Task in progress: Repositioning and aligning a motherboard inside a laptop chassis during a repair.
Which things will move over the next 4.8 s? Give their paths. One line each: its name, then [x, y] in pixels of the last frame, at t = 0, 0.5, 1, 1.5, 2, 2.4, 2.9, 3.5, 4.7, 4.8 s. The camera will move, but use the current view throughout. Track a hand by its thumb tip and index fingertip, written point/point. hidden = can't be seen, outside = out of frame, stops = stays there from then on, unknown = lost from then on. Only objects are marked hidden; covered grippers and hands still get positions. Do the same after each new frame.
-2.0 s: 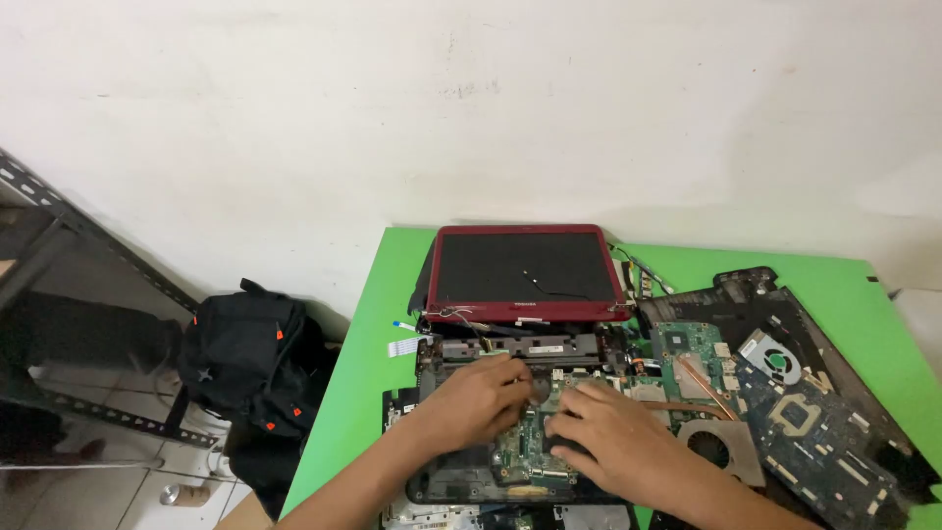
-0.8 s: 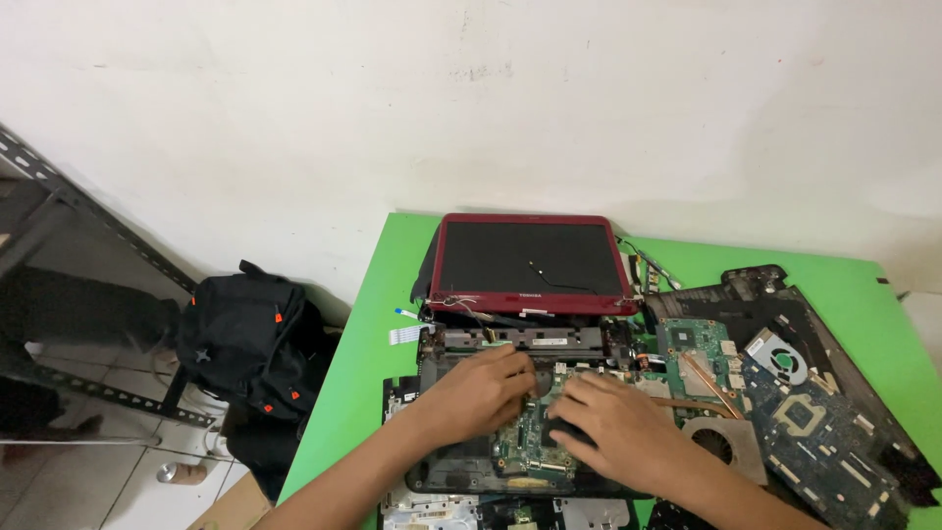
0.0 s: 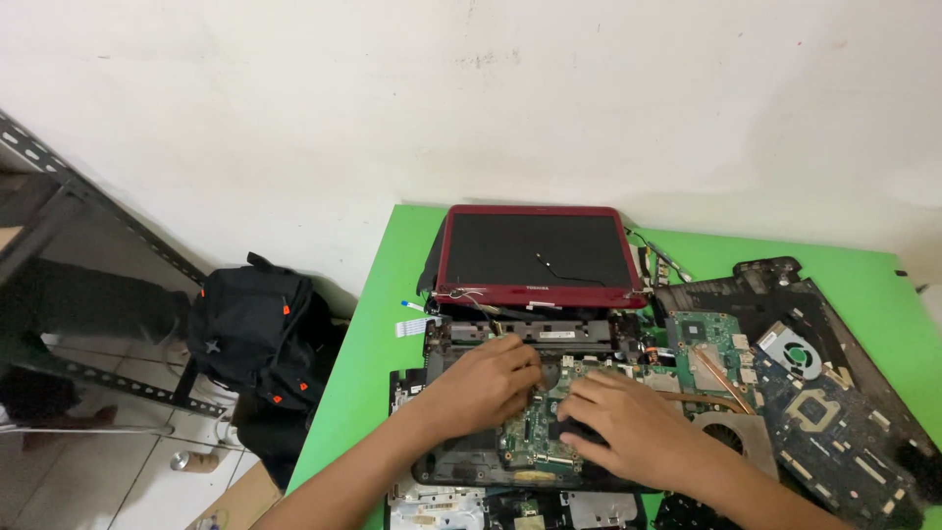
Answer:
black cleaning cloth: [580, 430] [583, 421] [596, 440] [601, 395] [592, 385] [589, 393] [601, 415] [587, 428] [601, 429] [607, 426]
left hand: [525, 385]/[532, 383] [529, 384]/[542, 382] [522, 387]/[540, 381] [536, 387]/[547, 395] [532, 396]/[546, 397] [527, 386]/[545, 394] [537, 379]/[547, 383] [556, 388]/[556, 393] [563, 398]/[565, 384] [560, 390]/[558, 381]
right hand: [562, 439]/[564, 422] [566, 427]/[564, 412] [576, 453]/[569, 445] [588, 395]/[586, 386] [581, 381]/[580, 376] [578, 392]/[573, 381] [582, 416]/[578, 400] [572, 438]/[562, 432] [597, 432]/[568, 429] [592, 449]/[563, 443]

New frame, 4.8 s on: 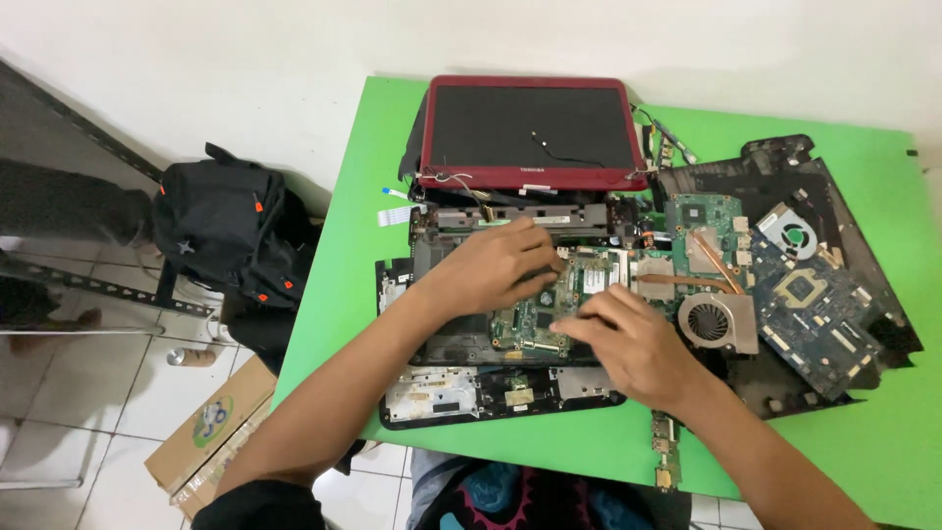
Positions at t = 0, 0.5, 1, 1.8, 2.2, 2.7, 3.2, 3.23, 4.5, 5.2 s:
large green motherboard with fan and copper heat pipe: [679, 274] [679, 274] [671, 274] [679, 281] [682, 285] [697, 285] [722, 280] [725, 279] [719, 296] [730, 290]
small green circuit board: [533, 312] [532, 311] [535, 314] [525, 315] [523, 317] [496, 292] [496, 297] stops
black cleaning cloth: [600, 311] [629, 296] [659, 280] [668, 251] [665, 255] [687, 251] [708, 248] [711, 247] [703, 258] [689, 254]
left hand: [555, 278]/[552, 269] [544, 256]/[553, 260] [559, 309]/[548, 284] [551, 296]/[538, 265] [560, 331]/[550, 275] [544, 252]/[515, 254] [550, 252]/[546, 236] [552, 262]/[549, 238] [526, 266]/[528, 259] [511, 316]/[526, 272]
right hand: [584, 333]/[556, 329] [550, 366]/[547, 345] [627, 267]/[630, 263] [618, 332]/[634, 252] [619, 335]/[633, 255] [632, 331]/[646, 245] [649, 327]/[666, 241] [649, 327]/[669, 241] [654, 343]/[670, 252] [669, 284]/[641, 241]

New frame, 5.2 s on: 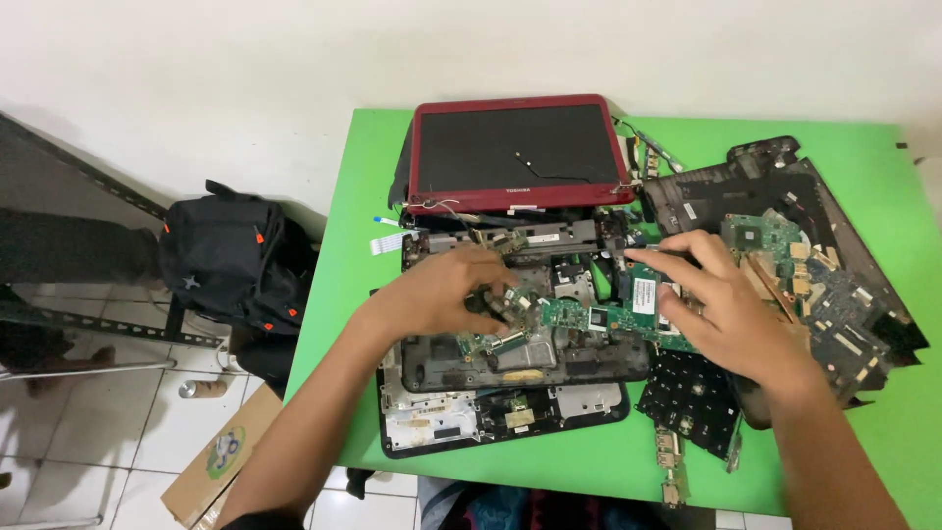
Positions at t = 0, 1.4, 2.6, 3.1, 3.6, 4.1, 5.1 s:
black cleaning cloth: [679, 262] [542, 302] [552, 301] [542, 305] [550, 284] [546, 281] [542, 282]
left hand: [504, 334]/[518, 289] [508, 333]/[495, 295] [508, 331]/[502, 291] [507, 331]/[498, 294] [522, 330]/[523, 262] [526, 289]/[530, 244] [521, 279]/[540, 252]
right hand: [662, 293]/[630, 251] [529, 303]/[517, 294] [540, 295]/[526, 285] [527, 307]/[517, 294] [533, 300]/[535, 263] [534, 312]/[564, 226] [549, 287]/[543, 252]

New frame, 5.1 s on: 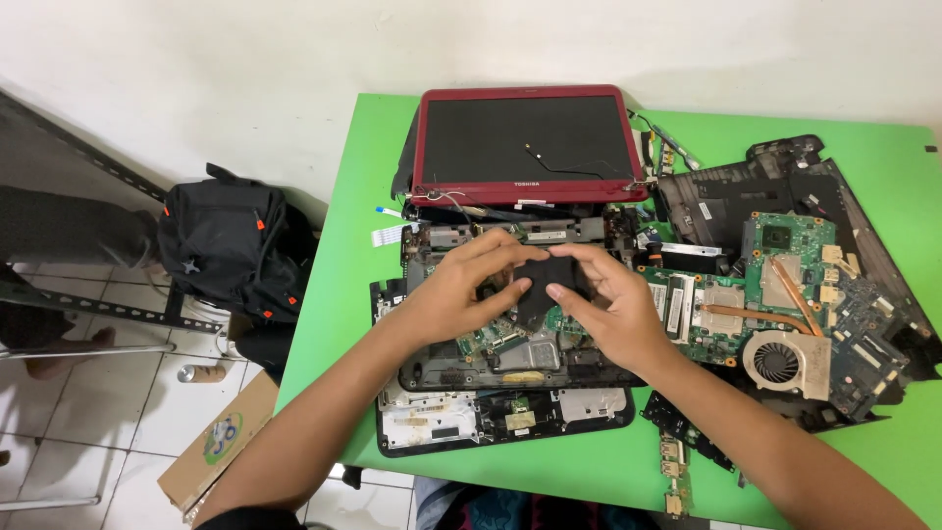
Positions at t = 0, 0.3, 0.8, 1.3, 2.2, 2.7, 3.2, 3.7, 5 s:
black cleaning cloth: [548, 284] [540, 302] [543, 299] [556, 310] [541, 319] [538, 315] [525, 304] [541, 318] [568, 290]
left hand: [526, 280]/[547, 253] [529, 295]/[532, 276] [530, 293]/[530, 279] [511, 341]/[512, 286] [512, 339]/[518, 289] [505, 341]/[518, 298] stops
right hand: [555, 289]/[550, 252] [559, 288]/[541, 276] [540, 307]/[529, 277] [539, 304]/[529, 294] [529, 321]/[522, 312] [529, 316]/[518, 306] [521, 315]/[504, 318] [533, 329]/[518, 324] [556, 288]/[541, 282]

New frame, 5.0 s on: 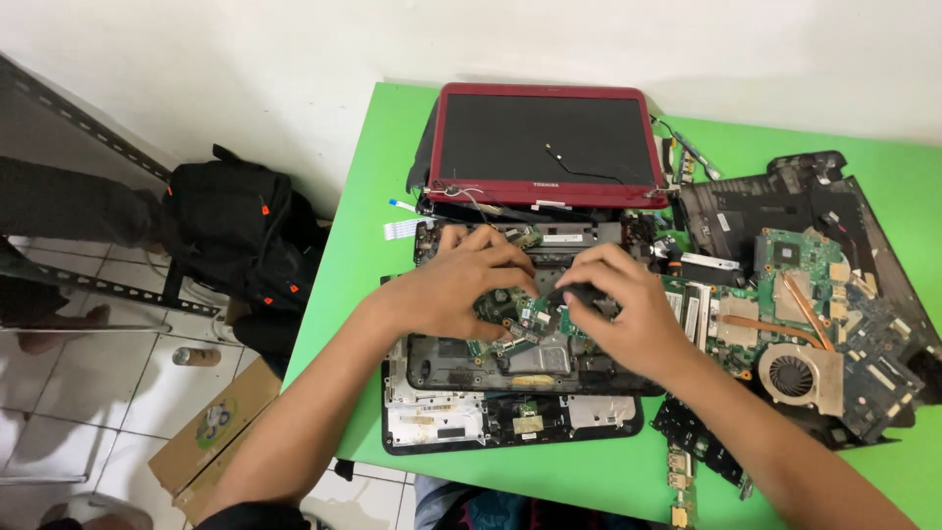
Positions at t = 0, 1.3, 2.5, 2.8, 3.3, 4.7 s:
black cleaning cloth: [583, 294] [576, 312] [571, 332] [573, 331] [594, 297] [610, 284]
left hand: [511, 342]/[527, 300] [527, 348]/[523, 302] [529, 353]/[520, 303] [530, 353]/[520, 304] [522, 350]/[517, 303] [514, 346]/[517, 305]
right hand: [571, 291]/[556, 285] [561, 310]/[554, 310] [551, 328]/[546, 319] [552, 330]/[549, 324] [570, 289]/[568, 284] [596, 281]/[585, 273]

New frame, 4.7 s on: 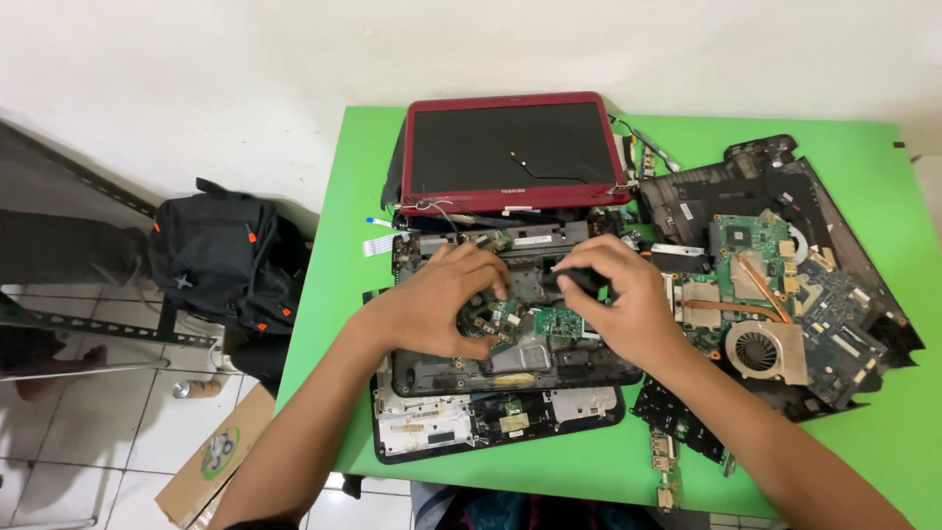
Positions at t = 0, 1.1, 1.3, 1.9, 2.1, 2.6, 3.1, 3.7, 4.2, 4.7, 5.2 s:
black cleaning cloth: [581, 280] [574, 336] [575, 331] [564, 346] [563, 342] [584, 313] [572, 313] [562, 318] [584, 298] [585, 299] [580, 305]
left hand: [495, 347]/[496, 307] [536, 347]/[554, 283] [535, 347]/[555, 278] [536, 349]/[558, 276] [536, 348]/[559, 277] [537, 347]/[559, 277] [537, 347]/[558, 274] [535, 346]/[556, 271] [537, 345]/[558, 274] stops
right hand: [568, 277]/[556, 271] [569, 334]/[553, 324] [569, 330]/[552, 322] [551, 348]/[538, 344] [548, 342]/[537, 337] [562, 334]/[552, 308] [576, 322]/[551, 312] [571, 327]/[543, 330] [589, 305]/[564, 306] [585, 314]/[558, 308] [585, 320]/[556, 318]

